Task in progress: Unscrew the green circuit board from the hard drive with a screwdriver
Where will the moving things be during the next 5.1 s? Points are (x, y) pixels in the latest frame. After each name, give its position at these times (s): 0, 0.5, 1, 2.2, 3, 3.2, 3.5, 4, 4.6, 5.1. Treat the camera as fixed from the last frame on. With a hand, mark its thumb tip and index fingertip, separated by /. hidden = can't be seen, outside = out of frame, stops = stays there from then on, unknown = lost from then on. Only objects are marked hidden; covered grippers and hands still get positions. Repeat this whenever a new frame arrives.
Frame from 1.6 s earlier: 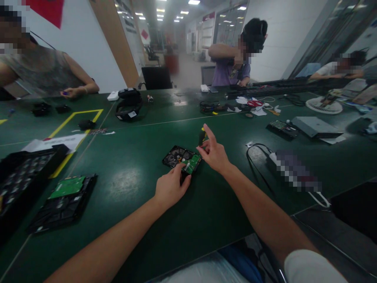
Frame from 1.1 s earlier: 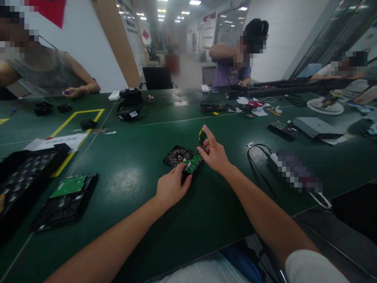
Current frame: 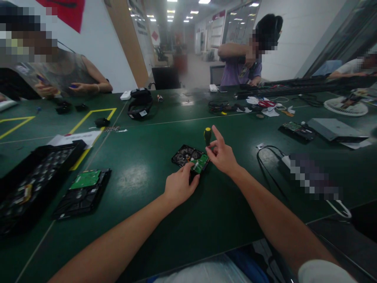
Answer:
left hand: (197, 174)/(193, 164) (197, 174)/(193, 164) (197, 175)/(194, 164) (199, 175)/(193, 164) (201, 174)/(194, 163) (199, 174)/(194, 163) (197, 176)/(195, 165) (197, 174)/(195, 174) (195, 172)/(193, 174) (196, 175)/(195, 164)

